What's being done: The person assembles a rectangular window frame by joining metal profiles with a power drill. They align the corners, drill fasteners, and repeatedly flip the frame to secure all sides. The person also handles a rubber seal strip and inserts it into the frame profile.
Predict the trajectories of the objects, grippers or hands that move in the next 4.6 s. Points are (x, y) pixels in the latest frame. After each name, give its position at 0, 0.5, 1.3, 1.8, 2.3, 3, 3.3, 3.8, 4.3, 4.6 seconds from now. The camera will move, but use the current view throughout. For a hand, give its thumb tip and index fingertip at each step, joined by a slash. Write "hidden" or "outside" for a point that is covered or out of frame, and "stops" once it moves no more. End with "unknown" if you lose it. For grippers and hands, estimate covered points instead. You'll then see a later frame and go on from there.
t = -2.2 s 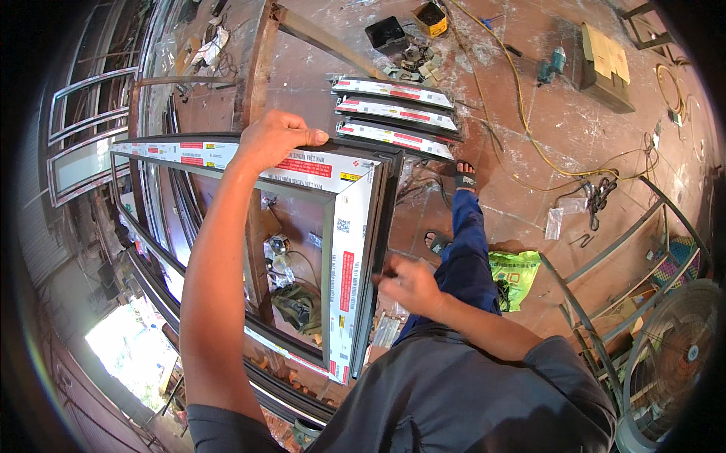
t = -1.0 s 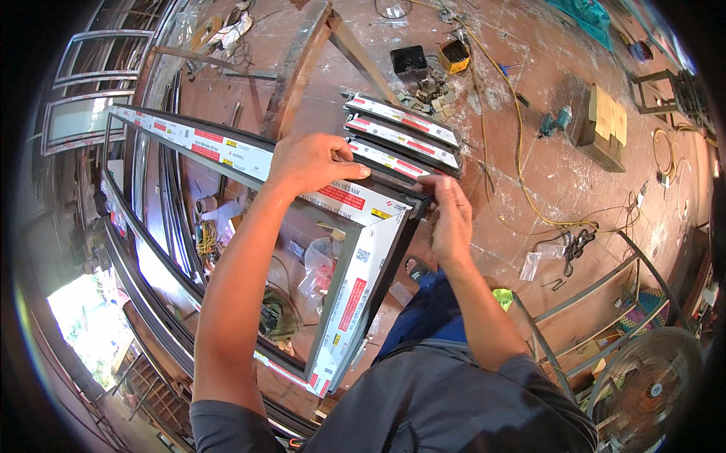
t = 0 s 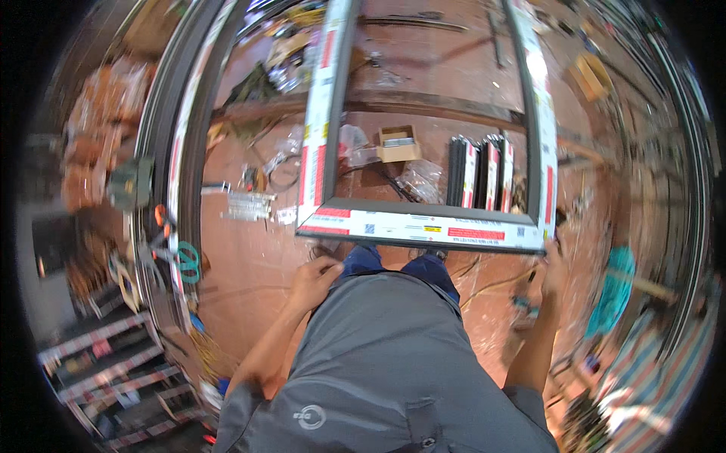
rectangular aluminium window frame with white and red tape: (431, 113) (433, 98) (434, 70) (428, 67) (442, 62) (441, 63) (436, 58) (439, 58) (423, 48) (419, 41)
left hand: (339, 264)/(338, 269) (456, 243)/(455, 238) (332, 226)/(339, 225) (323, 229)/(315, 229) (325, 275)/(339, 264) (322, 227)/(332, 225) (328, 224)/(334, 233) (332, 221)/(335, 224) (324, 214)/(332, 214) (325, 207)/(337, 217)
right hand: (547, 241)/(551, 231) (454, 247)/(437, 197) (385, 237)/(372, 180) (313, 182)/(299, 162) (296, 167)/(322, 147) (300, 160)/(318, 144) (295, 157)/(315, 141) (294, 158)/(315, 141) (301, 159)/(323, 141) (299, 154)/(321, 139)

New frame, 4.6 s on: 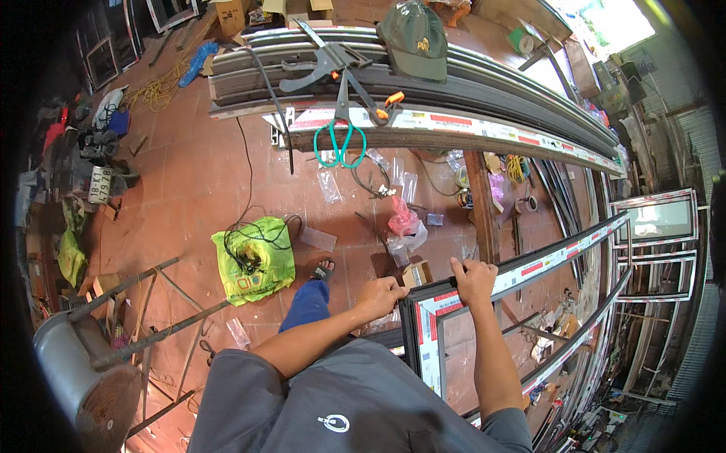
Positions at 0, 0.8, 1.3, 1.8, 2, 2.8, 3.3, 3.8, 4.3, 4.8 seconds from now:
rectangular aluminium window frame with white and red tape: (528, 311) (519, 326) (499, 361) (493, 367) (497, 369) (501, 449) outside stops
teal cordless drill: hidden hidden (309, 430) (309, 430) (309, 430) (309, 430) (309, 430) (308, 431) (322, 440) outside
left hand: (408, 289)/(395, 296) (401, 303)/(393, 307) (386, 264)/(379, 274) (408, 427)/(436, 433) (413, 418)/(439, 429) (413, 431)/(432, 436) (392, 433)/(392, 430) (391, 407)/(391, 404) (391, 408)/(391, 405) outside
right hand: (454, 260)/(463, 272) (478, 266)/(479, 268) (366, 393)/(362, 390) (322, 447)/(317, 444) (296, 442)/(291, 438) (312, 434)/(306, 430) (278, 423)/(275, 419) (288, 409)/(287, 413) (303, 421)/(299, 420) (331, 450)/(331, 450)

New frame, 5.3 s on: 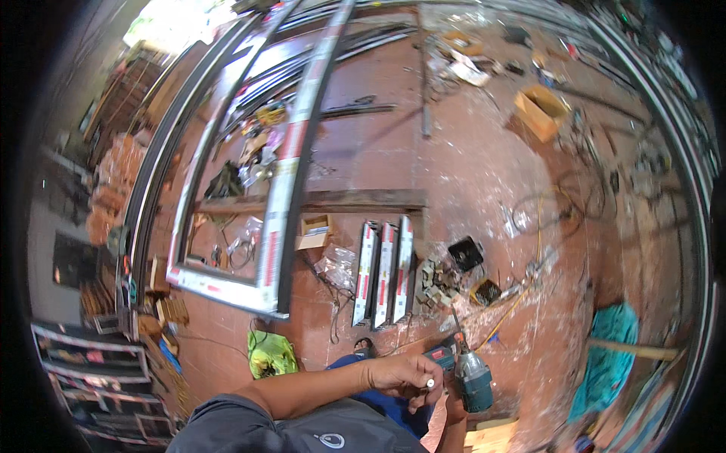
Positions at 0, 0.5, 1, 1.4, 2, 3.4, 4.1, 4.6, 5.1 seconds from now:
rectangular aluminium window frame with white and red tape: (250, 159) (250, 159) (250, 159) (250, 159) (239, 219) (235, 208) (233, 220) stops
teal cordless drill: (465, 374) (363, 359) (356, 340) (380, 320) (370, 296) (369, 235) (354, 287) (354, 278) (341, 271)
left hand: (430, 379)/(429, 390) (267, 316)/(275, 314) (272, 335)/(284, 335) (283, 321)/(301, 324) (250, 314)/(271, 316) (250, 304)/(278, 313) (246, 307)/(274, 311) (244, 303)/(277, 320) (261, 322)/(275, 329)
right hand: (449, 379)/(457, 368) (368, 369)/(371, 349) (368, 370)/(357, 351) (376, 361)/(366, 347) (344, 353)/(341, 321) (339, 291)/(343, 288) (334, 344)/(325, 326) (335, 330)/(329, 315) (334, 315)/(326, 303)

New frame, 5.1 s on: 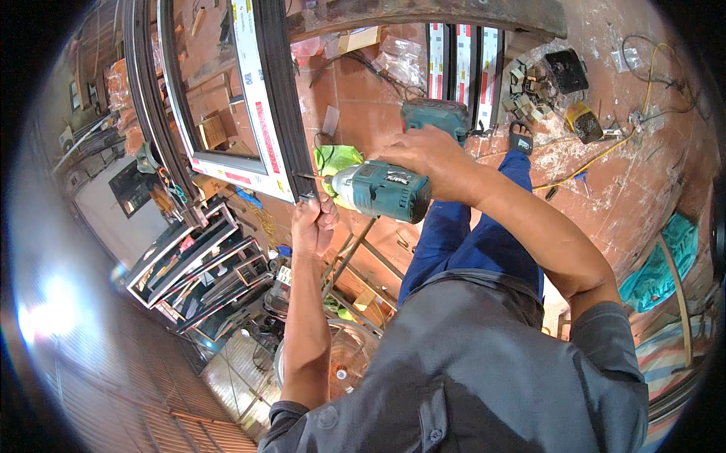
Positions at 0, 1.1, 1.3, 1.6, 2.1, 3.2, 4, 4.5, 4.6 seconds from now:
rectangular aluminium window frame with white and red tape: (221, 85) (228, 73) (241, 48) (239, 30) stops
teal cordless drill: (388, 181) (612, 193) (609, 216) (513, 272) (342, 302) (231, 270) (254, 214) (243, 210) (246, 203)
left hand: (302, 201)/(323, 197) (327, 179)/(335, 189) (384, 158)/(390, 159) (400, 197)/(408, 189) (318, 283)/(310, 259) (250, 262)/(242, 238) (260, 219)/(255, 202) (245, 211)/(240, 198) (249, 208)/(245, 193)
right hand: (396, 180)/(382, 164) (598, 212)/(607, 198) (595, 235)/(607, 223) (488, 288)/(499, 254) (329, 291)/(328, 282) (237, 266)/(226, 258) (203, 177)/(209, 176) (205, 174)/(213, 170) (200, 175)/(207, 156)

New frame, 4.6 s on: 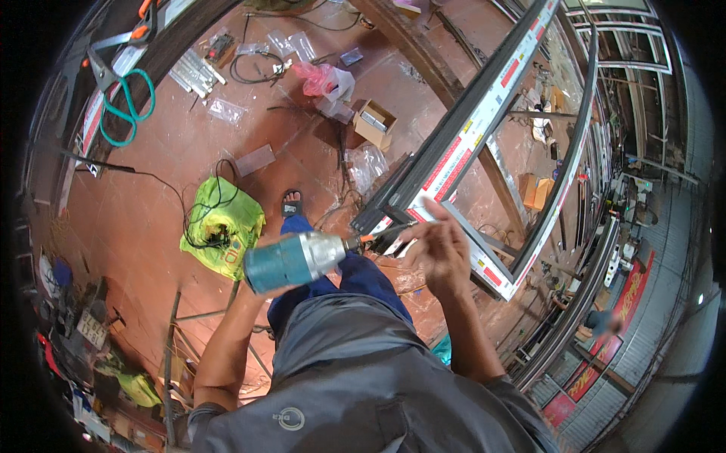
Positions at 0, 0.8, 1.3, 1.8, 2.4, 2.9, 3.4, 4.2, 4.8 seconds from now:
rectangular aluminium window frame with white and red tape: (516, 159) (506, 135) (507, 133) (508, 143) (508, 142) (507, 142) (508, 145) (524, 152) (537, 171)
teal cordless drill: (293, 260) (326, 207) (358, 120) (363, 123) (345, 138) (345, 144) (348, 137) (285, 109) (305, 293)
left hand: (309, 275)/(304, 244) (333, 234)/(331, 202) (356, 150)/(348, 154) (355, 159)/(344, 156) (340, 168)/(350, 152) (343, 175)/(348, 162) (349, 169)/(335, 168) (300, 136)/(291, 136) (313, 304)/(312, 279)
right hand: (434, 226)/(431, 203) (425, 226)/(445, 192) (421, 230)/(447, 197) (415, 235)/(441, 202) (418, 233)/(444, 199) (418, 233)/(445, 198) (419, 232)/(445, 197) (408, 221)/(429, 189) (391, 222)/(395, 213)

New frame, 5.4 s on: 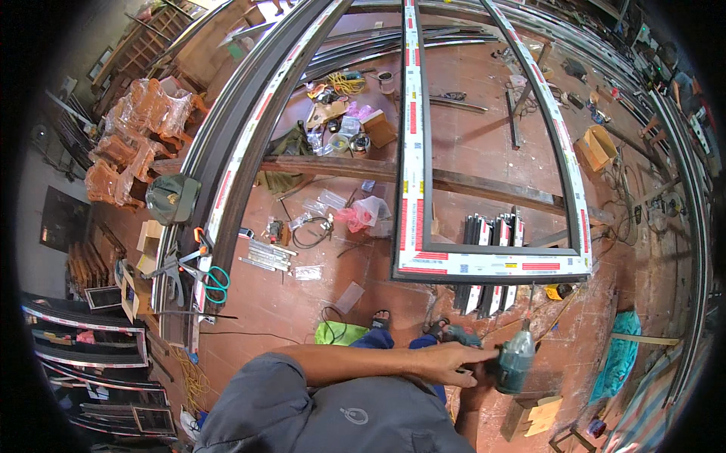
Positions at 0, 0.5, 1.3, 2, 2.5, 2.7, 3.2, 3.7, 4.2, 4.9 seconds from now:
rectangular aluminium window frame with white and red tape: (482, 147) (484, 149) (475, 188) (484, 186) (484, 162) (493, 163) (475, 175) (470, 176) (497, 163) (478, 136)
teal cordless drill: (510, 357) (441, 354) (404, 339) (392, 327) (391, 327) (397, 325) (391, 324) (395, 323) (397, 320) (443, 412)
left hand: (469, 380)/(495, 346) (416, 250)/(411, 241) (396, 249)/(388, 250) (390, 250)/(393, 249) (411, 205)/(405, 213) (419, 212)/(402, 220) (413, 207)/(390, 217) (414, 206)/(404, 218) (408, 205)/(402, 217) (350, 227)/(350, 227)
right hand: (473, 365)/(478, 357) (423, 350)/(427, 346) (392, 336)/(401, 326) (384, 327)/(397, 315) (390, 323)/(406, 311) (389, 321)/(398, 311) (376, 323)/(382, 316) (388, 319)/(398, 304) (390, 318)/(399, 305) (442, 402)/(439, 403)

